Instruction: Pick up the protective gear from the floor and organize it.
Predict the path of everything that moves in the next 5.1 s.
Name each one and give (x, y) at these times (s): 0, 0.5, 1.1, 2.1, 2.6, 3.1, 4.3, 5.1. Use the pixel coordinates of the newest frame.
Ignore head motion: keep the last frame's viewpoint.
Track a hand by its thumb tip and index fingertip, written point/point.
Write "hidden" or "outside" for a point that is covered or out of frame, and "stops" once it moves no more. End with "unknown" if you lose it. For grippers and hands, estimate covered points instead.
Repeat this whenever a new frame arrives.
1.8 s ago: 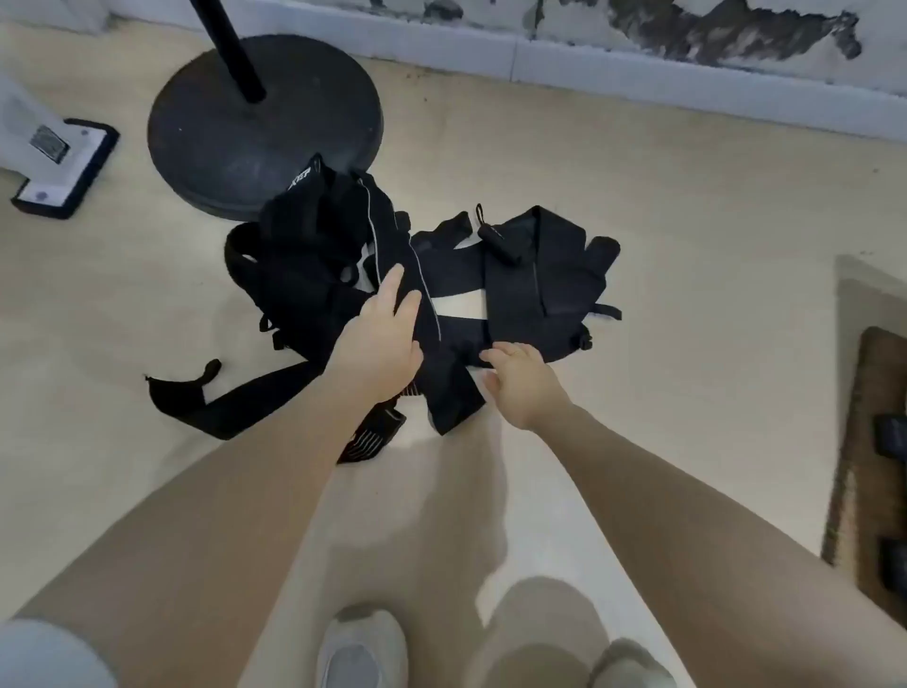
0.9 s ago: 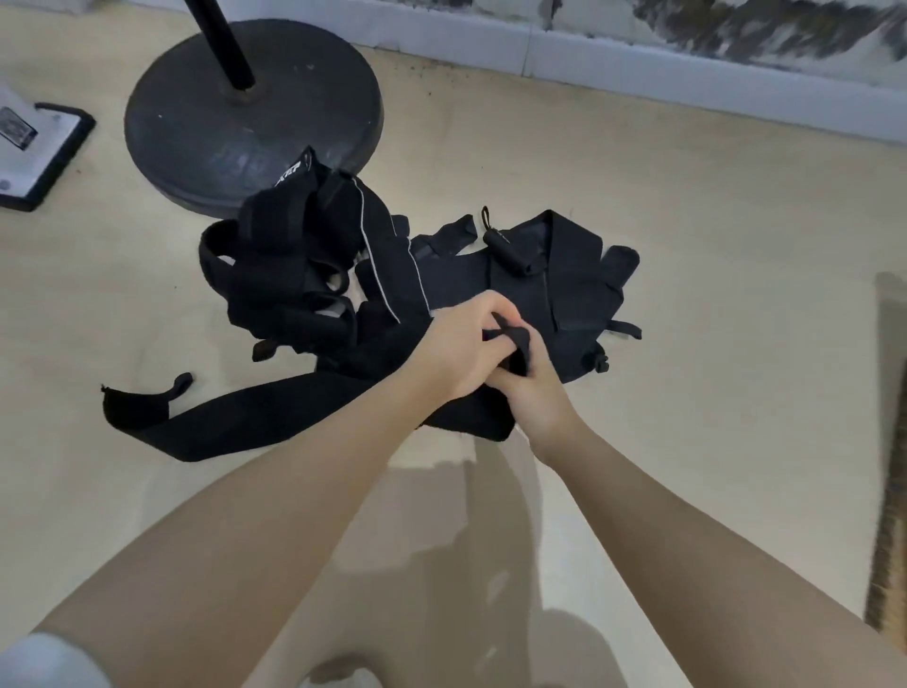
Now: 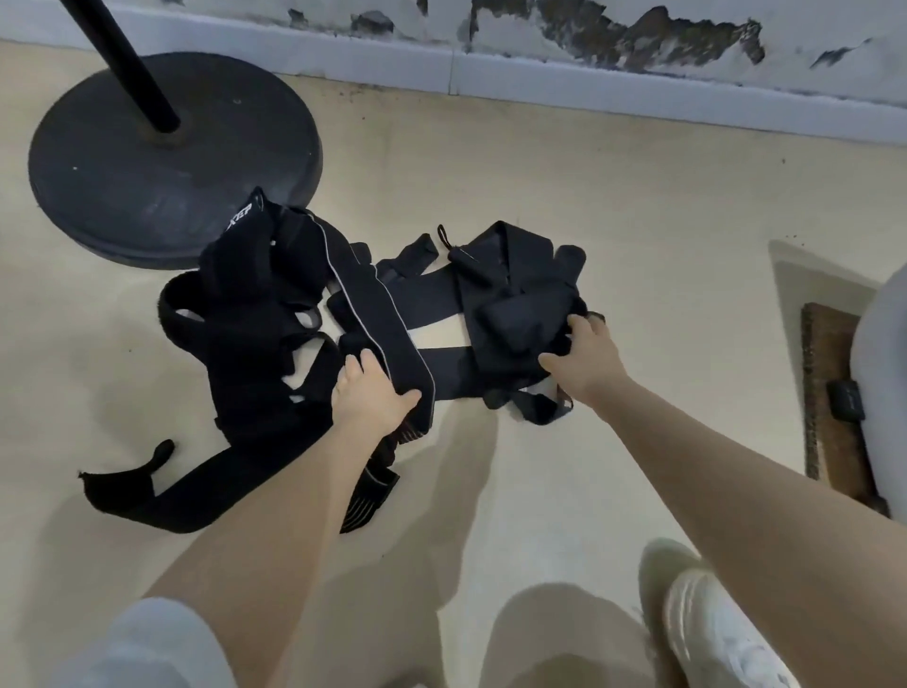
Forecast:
black wrist wrap with grey edging and striped end: (374, 312) (452, 330) (612, 360) (595, 375) (556, 297) (573, 352) (542, 323) (554, 332)
black padded brace: (527, 333) (535, 323) (535, 323) (416, 321) (415, 340) (415, 340) hidden hidden
left hand: (416, 389)/(364, 346) (471, 358)/(468, 354) (461, 386)/(423, 387) (404, 387)/(422, 346) (533, 428)/(505, 364) (466, 409)/(463, 405) (531, 265)/(537, 255) (530, 267)/(558, 262)
right hand: (544, 355)/(565, 326) (474, 319)/(461, 338) (636, 314)/(629, 315) (579, 338)/(591, 336) (570, 250)/(530, 265) (614, 292)/(613, 299) (575, 281)/(570, 308) (617, 248)/(587, 234)

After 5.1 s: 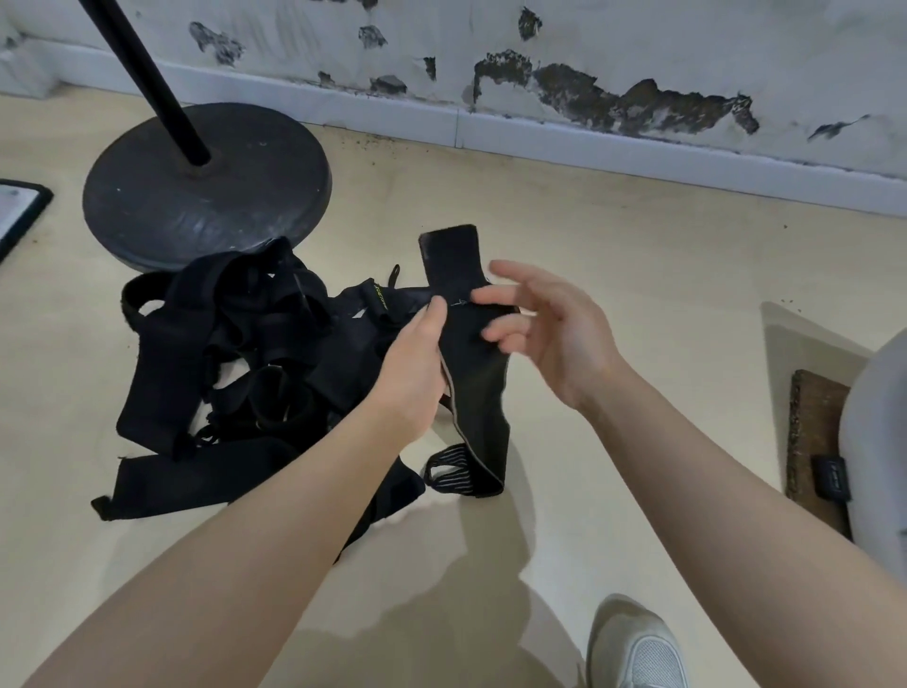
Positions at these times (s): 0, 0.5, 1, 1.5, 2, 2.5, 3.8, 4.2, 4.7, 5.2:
black wrist wrap with grey edging and striped end: (475, 362) (490, 353) (626, 366) (611, 378) (614, 362) stops
black XUEYING wrist wrap: hidden hidden hidden hidden (388, 456) (393, 434) (312, 399) (293, 451) (334, 432) (347, 425)
long black elastic strap: (191, 478) (191, 478) (191, 478) (191, 478) (191, 478) (199, 480) (445, 460) stops
left hand: (445, 297)/(476, 296) (428, 270)/(463, 275) (622, 426)/(625, 420) (608, 453)/(588, 411) (380, 441)/(337, 380) (359, 494)/(340, 446) (276, 360)/(283, 338) (236, 442)/(244, 432) (341, 409)/(339, 390) (345, 378)/(360, 380)
right hand: (523, 286)/(494, 271) (524, 379)/(505, 378) (642, 329)/(635, 283) (648, 377)/(652, 364) (413, 412)/(428, 422) (397, 409)/(390, 402) (334, 355)/(347, 373) (353, 352)/(335, 383) (370, 374)/(389, 375) (484, 301)/(459, 322)

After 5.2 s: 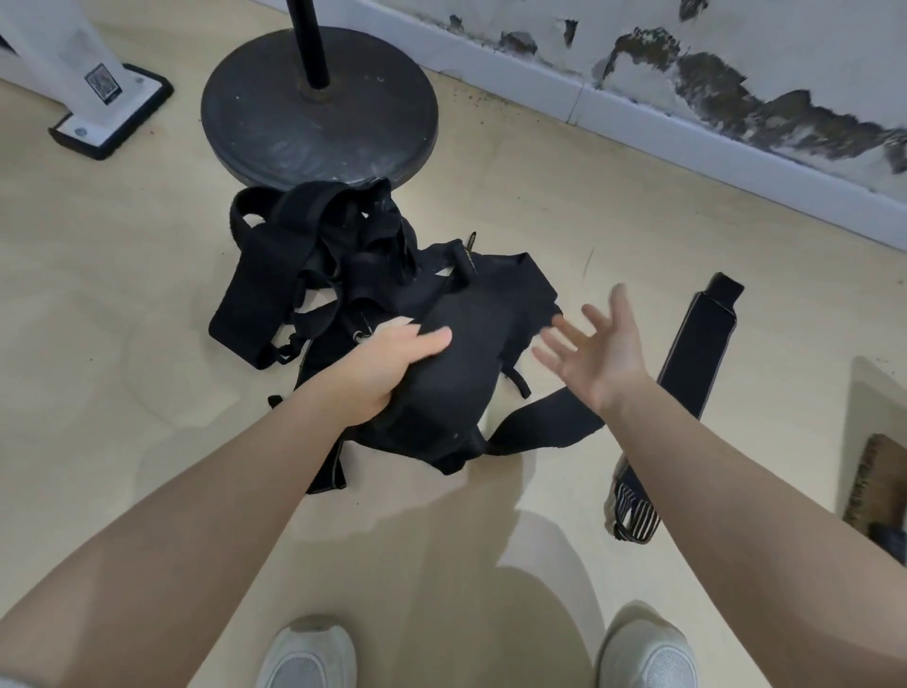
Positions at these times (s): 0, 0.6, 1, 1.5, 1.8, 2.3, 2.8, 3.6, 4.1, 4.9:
black XUEYING wrist wrap: (446, 376) (493, 342) (495, 311) (473, 329) (464, 356) (461, 380) (438, 333) (437, 341) (432, 352) (496, 401)
black XUEYING wrist wrap: (510, 284) (510, 284) (510, 284) (510, 284) (510, 284) (510, 284) (510, 284) (488, 281) (489, 308) (524, 340)
left hand: (451, 331)/(460, 337) (425, 290)/(486, 333) (462, 319)/(496, 338) (409, 358)/(419, 374) (446, 329)/(440, 367) (441, 314)/(440, 306) (419, 285)/(433, 278) (409, 315)/(422, 292) (402, 317)/(398, 300) (450, 276)/(490, 311)
right hand: (600, 287)/(562, 303) (506, 294)/(489, 298) (529, 284)/(503, 295) (524, 320)/(507, 301) (533, 384)/(531, 346) (453, 347)/(439, 326) (468, 290)/(465, 294) (477, 284)/(467, 281) (487, 314)/(478, 304) (557, 342)/(540, 323)

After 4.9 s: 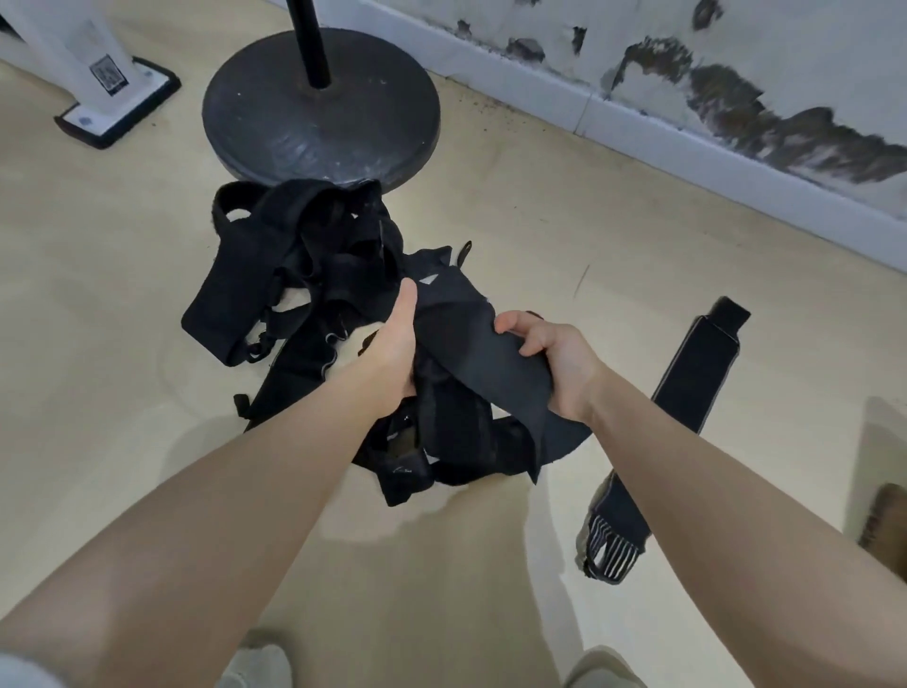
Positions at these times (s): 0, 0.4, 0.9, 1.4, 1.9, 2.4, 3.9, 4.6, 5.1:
black XUEYING wrist wrap: (451, 418) (422, 375) (421, 379) (406, 320) (379, 337) (383, 395) (419, 337) (402, 265) (386, 257)
black XUEYING wrist wrap: (489, 355) (442, 373) (442, 369) (429, 392) (446, 402) (448, 424) (487, 426) (439, 432) (435, 426)
left hand: (412, 282)/(457, 322) (443, 303)/(450, 309) (436, 350)/(435, 305) (414, 351)/(399, 275) (354, 303)/(376, 312) (393, 350)/(404, 360) (407, 320)/(422, 299) (377, 254)/(413, 247) (364, 241)/(391, 234)
right hand: (520, 360)/(501, 338) (498, 377)/(490, 376) (496, 297)/(480, 327) (456, 383)/(451, 383) (478, 355)/(461, 346) (463, 377)/(451, 368) (521, 353)/(485, 327) (460, 334)/(468, 325) (425, 319)/(434, 328)

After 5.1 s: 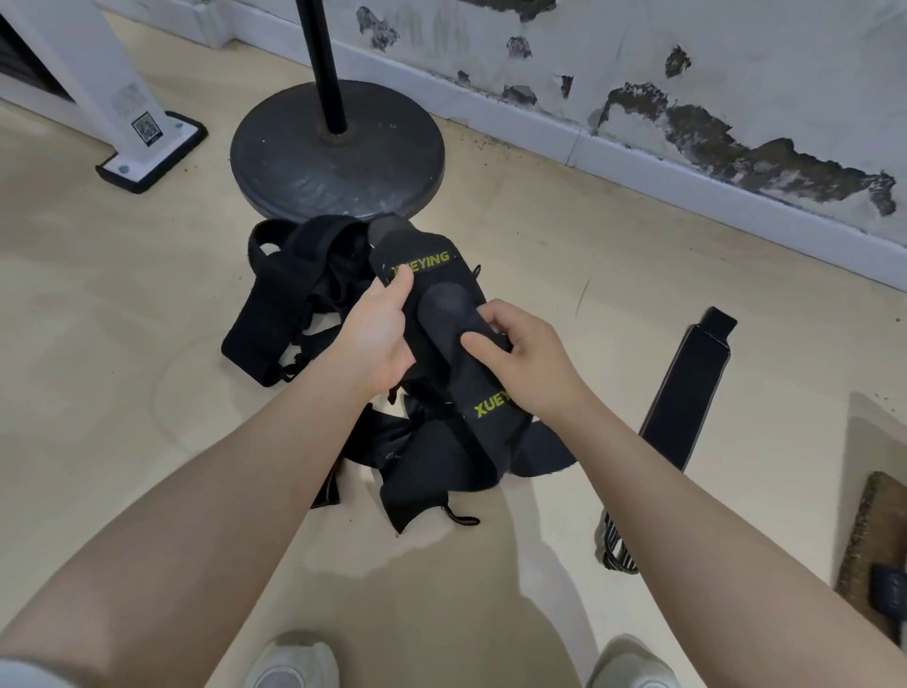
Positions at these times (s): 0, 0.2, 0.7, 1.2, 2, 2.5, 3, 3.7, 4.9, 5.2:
black XUEYING wrist wrap: (425, 281) (427, 295) (421, 276) (445, 270) (465, 242) (501, 319) (507, 341) (528, 392) (612, 399) (561, 378)
black XUEYING wrist wrap: (485, 418) (488, 419) (485, 411) (491, 398) (475, 379) (492, 362) (502, 363) (527, 413) (605, 414) (554, 393)
long black elastic strap: (536, 451) (536, 451) (536, 451) (536, 451) (536, 451) (536, 451) (536, 451) (536, 451) (437, 430) (396, 405)
left hand: (408, 268)/(428, 261) (412, 289)/(423, 281) (390, 264)/(417, 265) (416, 256)/(447, 256) (458, 245)/(462, 229) (510, 323)/(519, 302) (517, 250)/(516, 242) (551, 296)/(556, 325) (499, 452)/(536, 427) (420, 387)/(439, 365)
right hand: (464, 332)/(471, 339) (469, 345)/(468, 354) (471, 337)/(483, 355) (475, 312)/(499, 336) (463, 340)/(450, 320) (500, 290)/(504, 286) (506, 317)/(501, 282) (538, 308)/(509, 317) (604, 404)/(623, 351) (549, 382)/(563, 324)

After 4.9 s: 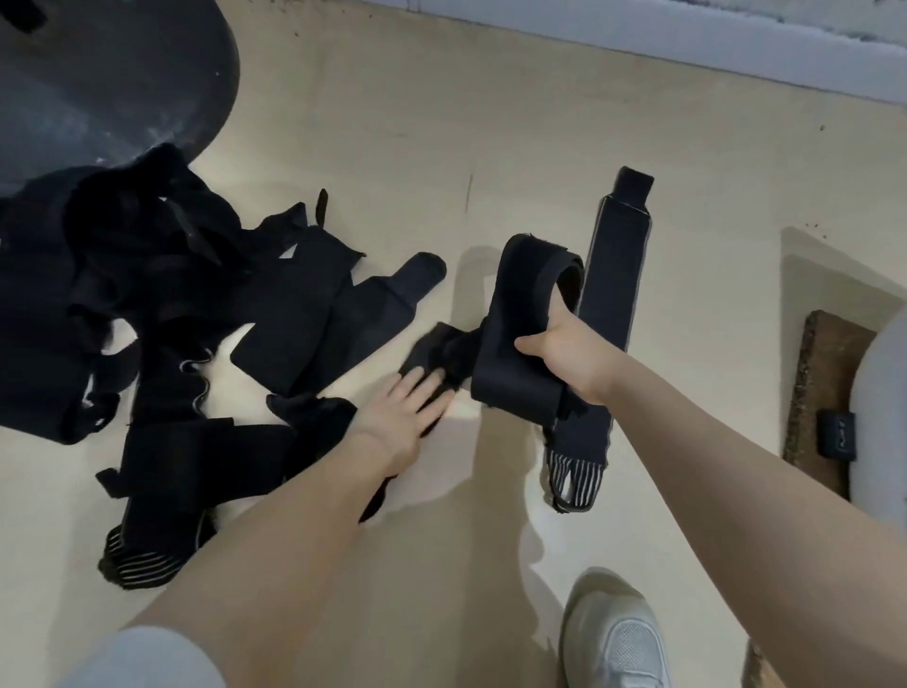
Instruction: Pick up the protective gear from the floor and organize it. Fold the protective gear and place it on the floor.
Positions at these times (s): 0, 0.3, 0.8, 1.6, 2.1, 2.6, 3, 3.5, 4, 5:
black XUEYING wrist wrap: (522, 333) (452, 325) (439, 332) (483, 348) (493, 239) (491, 230) (492, 246) (486, 275) (486, 289) (481, 302)
black XUEYING wrist wrap: (517, 355) (448, 347) (434, 361) (477, 372) (470, 313) (496, 311) (488, 317) (474, 343) (475, 354) (479, 375)
long black elastic strap: (319, 433) (263, 416) (225, 438) stops
left hand: (412, 424)/(450, 380) (290, 379)/(311, 340) (366, 364)/(373, 378) (476, 405)/(472, 301) (449, 355)/(412, 323) (484, 326)/(494, 355) (479, 368)/(476, 377) (462, 424)/(465, 436) (454, 454)/(462, 460) (439, 414)/(429, 401)
right hand: (512, 344)/(523, 266) (437, 336)/(439, 250) (431, 355)/(422, 275) (508, 288)/(534, 218) (508, 294)/(530, 284) (508, 257)/(514, 249) (513, 336)/(501, 354) (507, 436)/(489, 432) (493, 466)/(476, 456) (498, 441)/(501, 425)

